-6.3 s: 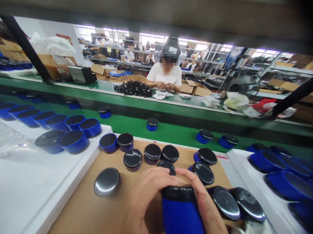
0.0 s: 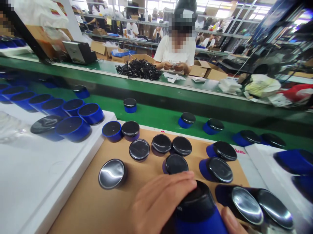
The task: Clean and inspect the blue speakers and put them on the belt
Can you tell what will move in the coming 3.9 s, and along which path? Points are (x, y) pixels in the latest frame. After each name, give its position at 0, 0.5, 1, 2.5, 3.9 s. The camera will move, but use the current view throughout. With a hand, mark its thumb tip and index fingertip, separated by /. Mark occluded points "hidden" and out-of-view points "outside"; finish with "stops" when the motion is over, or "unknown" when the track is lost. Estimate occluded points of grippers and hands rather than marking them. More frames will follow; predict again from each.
blue speaker with black top: (198, 209) (195, 207) (213, 225) (163, 98) (163, 98)
blue speaker with black top: (186, 120) (186, 120) (186, 120) (174, 117) (195, 139)
left hand: (192, 226)/(198, 184) outside/(171, 171) outside/(187, 182) (160, 171)/(172, 163) (190, 204)/(207, 198)

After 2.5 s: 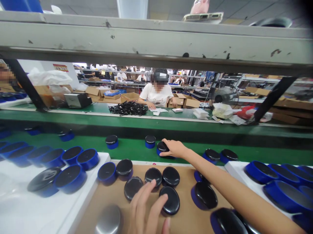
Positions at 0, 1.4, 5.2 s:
blue speaker with black top: (163, 148) (181, 180) (181, 180)
blue speaker with black top: hidden outside (189, 221)
left hand: (154, 209)/(163, 197) (178, 233)/(188, 222) (176, 229)/(167, 192)
right hand: (162, 152)/(163, 145) (180, 183)/(166, 172) outside/(186, 199)

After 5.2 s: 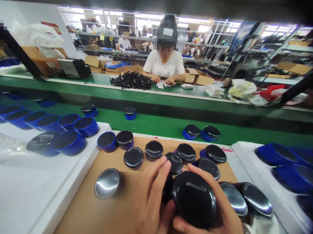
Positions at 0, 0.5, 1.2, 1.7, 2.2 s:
blue speaker with black top: (194, 198) (173, 119) (165, 120) stops
blue speaker with black top: (191, 132) (191, 132) (183, 131) (164, 144) (164, 144)
blue speaker with black top: hidden (189, 215) (189, 215) (189, 215) (173, 203)
left hand: (173, 198)/(168, 164) (160, 186)/(173, 167) (162, 183)/(173, 169) (156, 176)/(164, 160) (167, 232)/(172, 172)
right hand: (176, 215)/(189, 172) (169, 121)/(172, 115) (185, 135)/(185, 125) (170, 135)/(170, 125) (190, 159)/(163, 128)

